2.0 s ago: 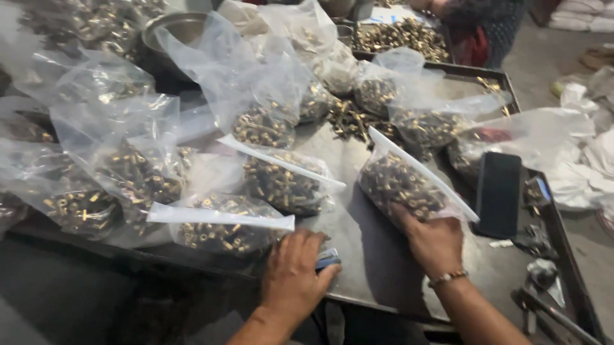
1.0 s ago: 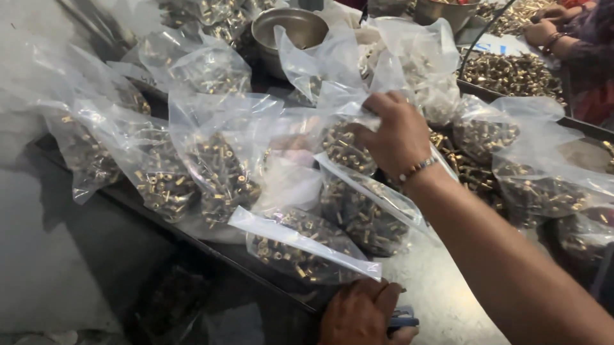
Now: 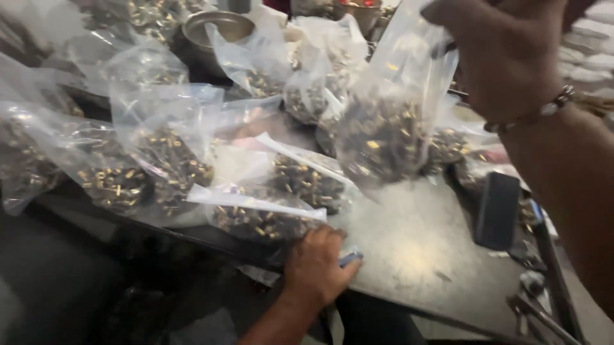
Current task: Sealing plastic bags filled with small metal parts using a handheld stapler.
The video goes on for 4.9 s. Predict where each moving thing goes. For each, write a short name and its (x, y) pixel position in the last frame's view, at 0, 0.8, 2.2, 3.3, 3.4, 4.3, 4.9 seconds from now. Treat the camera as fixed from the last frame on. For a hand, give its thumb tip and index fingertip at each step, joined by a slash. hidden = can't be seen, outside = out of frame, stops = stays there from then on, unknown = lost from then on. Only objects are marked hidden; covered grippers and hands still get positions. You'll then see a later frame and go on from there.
blue handheld stapler: (349, 258) hidden (393, 293) stops
clear bag of brass parts: (384, 134) (420, 268) (439, 274) (441, 264) (447, 263) (442, 293) (433, 292)
left hand: (359, 264)/(344, 235) (388, 251)/(425, 244) (417, 258)/(393, 247) (429, 256)/(407, 240) (433, 233)/(403, 222) (424, 276)/(410, 258) (409, 255)/(384, 253)
right hand: (440, 19)/(435, 16) (479, 343)/(486, 328) (603, 303)/(571, 282) (575, 302)/(570, 290) (589, 292)/(585, 278) (562, 326)/(566, 309) (553, 314)/(535, 294)

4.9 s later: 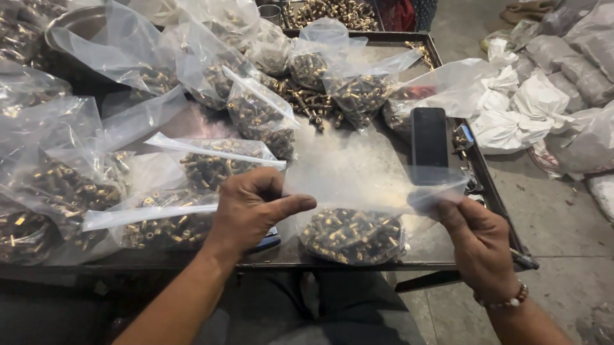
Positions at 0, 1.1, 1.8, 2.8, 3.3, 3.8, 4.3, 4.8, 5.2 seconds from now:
clear bag of brass parts: (352, 228) (357, 216) (344, 232) (353, 225) (355, 227) stops
left hand: (306, 203)/(285, 210) (305, 182)/(314, 186) (293, 183)/(301, 180) (297, 173)/(288, 161) (322, 220)/(332, 191) (316, 212)/(321, 178) (326, 222)/(336, 180) (325, 212)/(326, 190) (318, 214)/(310, 201)
right hand: (441, 210)/(426, 198) (448, 204)/(433, 209) (415, 212)/(408, 204) (443, 183)/(432, 186) (420, 217)/(406, 199) (423, 214)/(415, 182) (429, 197)/(417, 178) (421, 208)/(413, 194) (424, 208)/(429, 205)

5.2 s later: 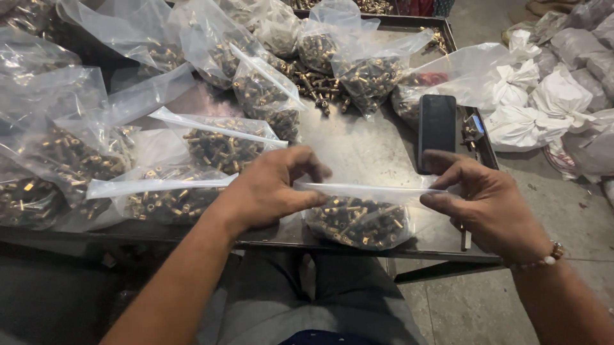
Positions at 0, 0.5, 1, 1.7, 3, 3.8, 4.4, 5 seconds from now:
blue handheld stapler: hidden (262, 225) (262, 225) (262, 225) (276, 215) hidden hidden (363, 218)
clear bag of brass parts: (357, 217) (356, 216) (358, 216) (369, 222) (343, 221) (345, 224) (366, 224) (386, 224)
left hand: (320, 196)/(313, 183) (327, 194)/(327, 186) (314, 175)/(308, 169) (345, 208)/(341, 206) (268, 228)/(264, 208) (311, 207)/(312, 205) (328, 218)/(330, 209) (358, 223)/(359, 209)
right hand: (429, 199)/(434, 196) (389, 192)/(395, 190) (394, 194)/(395, 191) (394, 196)/(396, 197) (353, 213)/(354, 203) (348, 215)/(348, 207) (386, 218)/(386, 209) (425, 222)/(419, 210)

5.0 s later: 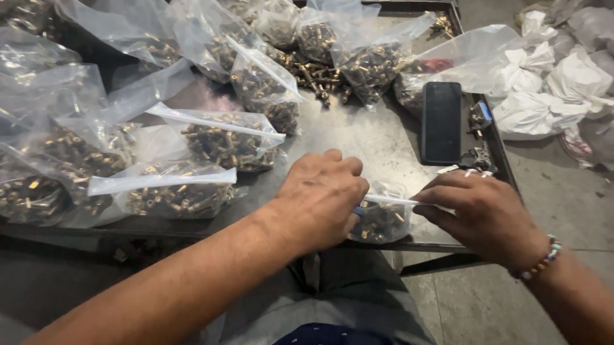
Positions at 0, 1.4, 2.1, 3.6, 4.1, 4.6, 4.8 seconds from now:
blue handheld stapler: (358, 210) (386, 203) (287, 204) (261, 205) stops
clear bag of brass parts: (380, 215) (398, 216) (350, 123) (298, 80) stops
clear bag of brass parts: (83, 156) (83, 156) (83, 156) (76, 163) (176, 147) (332, 121) (350, 173)
left hand: (351, 214)/(351, 200) (386, 219)/(389, 178) (292, 211)/(282, 179) (80, 100)/(45, 86) unknown
right hand: (420, 212)/(415, 200) (383, 252)/(414, 179) (340, 152)/(364, 131) (228, 279)/(235, 265) unknown

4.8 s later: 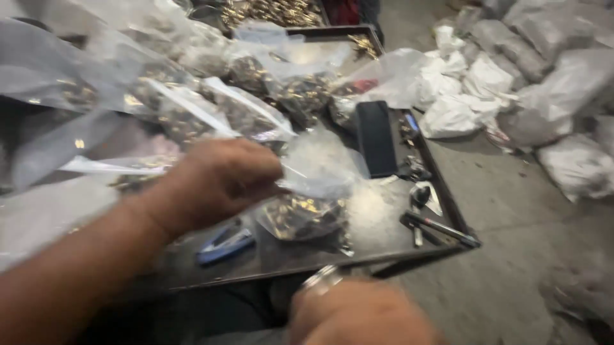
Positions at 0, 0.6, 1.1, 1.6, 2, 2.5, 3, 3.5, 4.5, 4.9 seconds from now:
clear bag of brass parts: (305, 206) (299, 213) (289, 225) (288, 219) (284, 220) (281, 216) (289, 216) (298, 211) (299, 202) (302, 222)
left hand: (281, 183)/(263, 179) (237, 214)/(260, 189) (219, 219)/(216, 216) (214, 211)/(216, 193) (211, 214)/(241, 192) (213, 199)/(245, 183) (224, 195)/(224, 180) (225, 221)/(217, 209) (227, 203)/(203, 205) (231, 211)/(218, 202)
right hand: (317, 312)/(323, 306) (329, 201)/(332, 190) (405, 185)/(395, 179) (341, 179)/(346, 142) (300, 193)/(271, 155) (285, 182)/(279, 165) (338, 177)/(333, 163) (394, 183)/(385, 177) (415, 178)/(413, 167) (395, 174)/(398, 162)

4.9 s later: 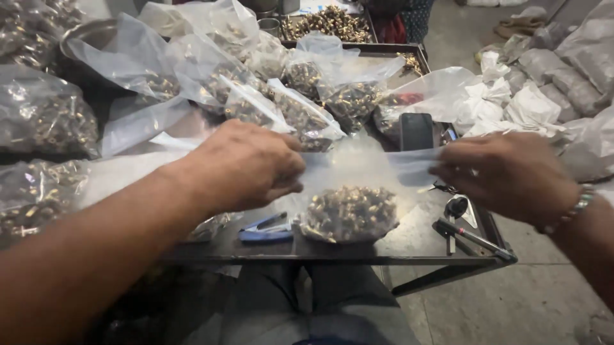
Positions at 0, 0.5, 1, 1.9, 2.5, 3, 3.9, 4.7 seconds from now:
clear bag of brass parts: (349, 207) (343, 207) (343, 204) (344, 216) (341, 214) (341, 215) (343, 224) (337, 232)
left hand: (294, 184)/(282, 176) (296, 186)/(290, 170) (293, 169)/(288, 170) (289, 174)/(285, 164) (300, 194)/(296, 181) (313, 200)/(319, 182) (303, 198)/(298, 184) (324, 217)/(325, 218)
right hand: (441, 173)/(444, 163) (434, 181)/(439, 156) (433, 175)/(423, 173) (431, 189)/(435, 186) (409, 200)/(403, 185) (380, 204)/(380, 185) (372, 205)/(375, 203) (347, 228)/(347, 216)

